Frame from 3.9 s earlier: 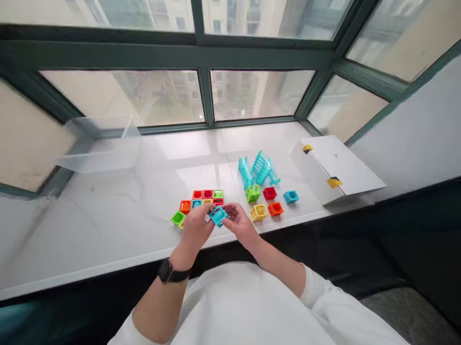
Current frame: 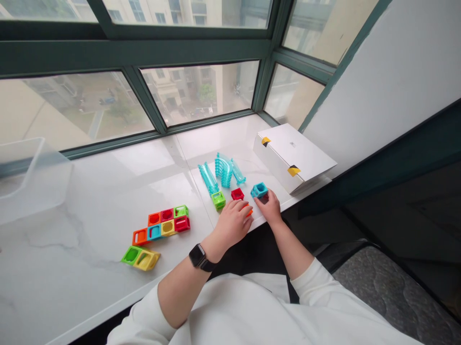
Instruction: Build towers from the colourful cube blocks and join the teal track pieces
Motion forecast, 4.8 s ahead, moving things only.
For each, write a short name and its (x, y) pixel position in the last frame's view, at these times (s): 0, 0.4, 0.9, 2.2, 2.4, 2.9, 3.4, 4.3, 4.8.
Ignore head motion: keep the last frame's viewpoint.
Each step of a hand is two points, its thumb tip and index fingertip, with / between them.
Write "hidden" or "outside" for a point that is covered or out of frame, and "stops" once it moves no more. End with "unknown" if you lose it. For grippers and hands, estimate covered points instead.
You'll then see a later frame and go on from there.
red cube block: (182, 224) (182, 224) (182, 224) (182, 224) (182, 224) (182, 227) (186, 236) (183, 233) (172, 243)
left hand: (252, 218)/(255, 211) (236, 222)/(242, 214) (167, 234)/(171, 226) (170, 228)/(172, 215) (175, 228)/(179, 216) (175, 228)/(180, 215) (171, 228)/(178, 216) (162, 239)/(166, 229) (171, 246)/(164, 228)
right hand: (255, 197)/(261, 190) (256, 197)/(261, 192) (256, 198)/(262, 193) (187, 248)/(178, 236) (185, 242)/(179, 225) (187, 239)/(178, 230) (193, 240)/(190, 239) (185, 241)/(193, 224) (175, 259)/(178, 233)

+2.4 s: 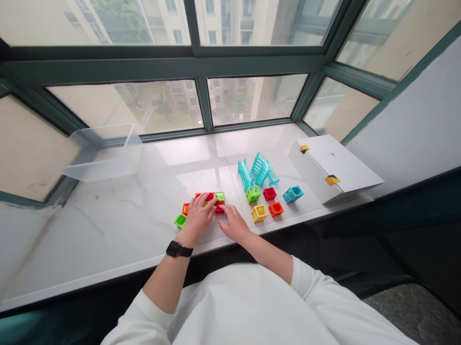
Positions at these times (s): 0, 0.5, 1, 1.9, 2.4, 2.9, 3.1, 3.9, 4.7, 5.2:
red cube block: (220, 207) (220, 208) (223, 216) (225, 211) (220, 215) (214, 222) (213, 224) (229, 213) (261, 199) (275, 187)
left hand: (214, 208)/(218, 199) (214, 208)/(218, 199) (211, 208)/(217, 200) (209, 211)/(212, 205) (217, 217)/(214, 202) (219, 217)/(215, 209) (223, 221)/(220, 210) (226, 224)/(221, 207) (260, 205)/(262, 191) (271, 192)/(275, 180)
right hand: (220, 222)/(217, 207) (222, 220)/(216, 210) (228, 222)/(226, 220) (227, 217)/(233, 207) (221, 227)/(225, 208) (222, 231)/(223, 216) (221, 230)/(221, 218) (236, 218)/(232, 218) (281, 203)/(277, 196) (266, 206)/(267, 197)

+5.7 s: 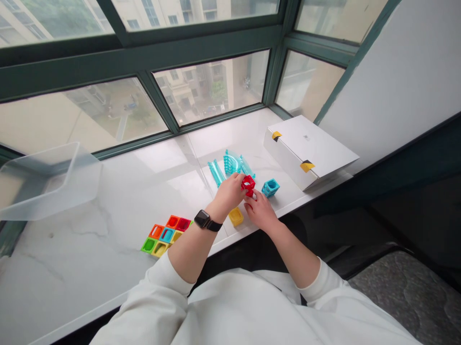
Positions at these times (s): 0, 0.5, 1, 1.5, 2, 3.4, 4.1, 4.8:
left hand: (246, 189)/(247, 181) (246, 190)/(247, 185) (244, 191)/(246, 186) (243, 192)/(246, 187) (245, 190)/(246, 184) (183, 232)/(182, 221) (185, 230)/(186, 221) (185, 225)/(185, 219)
right hand: (246, 204)/(242, 195) (246, 206)/(243, 197) (245, 207)/(242, 199) (245, 206)/(243, 198) (245, 207)/(242, 197) (245, 222)/(238, 213) (200, 235)/(198, 225) (190, 230)/(197, 218)

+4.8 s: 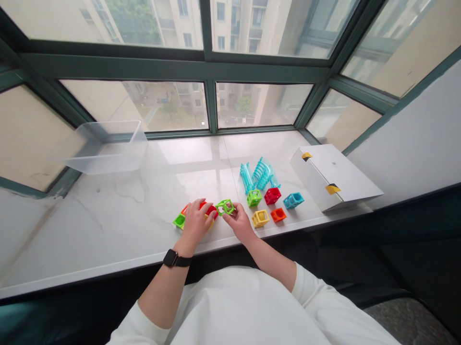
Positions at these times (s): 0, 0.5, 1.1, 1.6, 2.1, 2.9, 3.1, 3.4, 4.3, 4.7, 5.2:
green cube block: (225, 207) (222, 207) (215, 213) (221, 208) (221, 210) (219, 214) (228, 211) (229, 209) (242, 186) (253, 187) (256, 190)
left hand: (215, 211)/(214, 206) (218, 212)/(219, 201) (214, 215)/(217, 204) (212, 208)/(218, 203) (217, 209)/(218, 203) (213, 208)/(217, 204) (210, 208)/(215, 204) (228, 215)/(223, 202) (245, 193)/(240, 185) (254, 194)/(250, 185) (255, 197)/(252, 187)
right hand: (223, 215)/(228, 207) (220, 216)/(224, 207) (217, 224)/(218, 214) (222, 217)/(224, 212) (227, 219)/(222, 211) (219, 221)/(222, 210) (219, 218)/(227, 211) (227, 214)/(230, 211) (262, 198)/(261, 187) (259, 200)/(258, 190) (260, 199)/(259, 191)

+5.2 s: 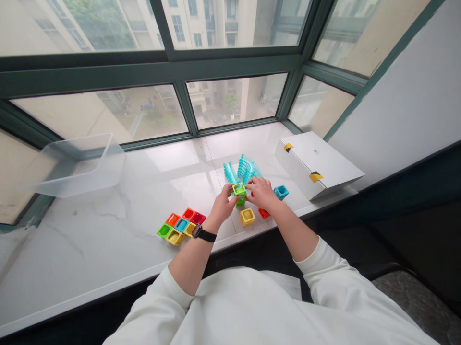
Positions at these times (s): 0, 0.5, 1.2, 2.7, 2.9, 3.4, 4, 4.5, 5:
red cube block: (197, 218) (197, 218) (197, 218) (197, 218) (197, 218) (197, 218) (209, 220) (213, 217) (208, 219)
left hand: (240, 197)/(236, 186) (240, 197)/(238, 185) (240, 201)/(240, 187) (214, 206)/(212, 191) (187, 212)/(189, 204) (187, 218)/(194, 211) (189, 221)/(196, 209) (201, 219)/(205, 209) (202, 220)/(210, 210)
right hand: (245, 197)/(244, 189) (245, 197)/(244, 189) (245, 197)/(244, 189) (247, 199)/(244, 188) (255, 194)/(248, 182) (210, 228)/(199, 221) (216, 225)/(212, 224) (217, 216)/(214, 220) (215, 221)/(214, 216)

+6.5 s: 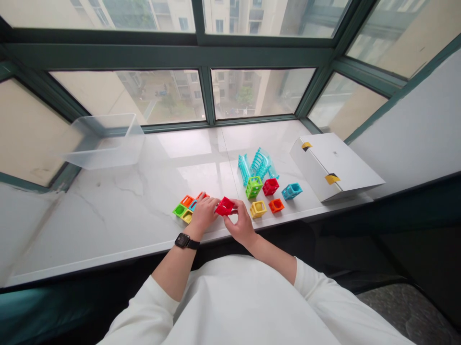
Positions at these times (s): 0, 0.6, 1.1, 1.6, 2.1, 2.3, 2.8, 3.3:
red cube block: (225, 207) (294, 179) (292, 176) (278, 180) (276, 181) (275, 182) stops
right hand: (226, 217)/(229, 202) (287, 187)/(301, 176) (290, 184)/(295, 172) (282, 186)/(276, 174) (281, 186)/(274, 173) (280, 189)/(275, 170) (267, 186)/(281, 168) (268, 185)/(281, 170)

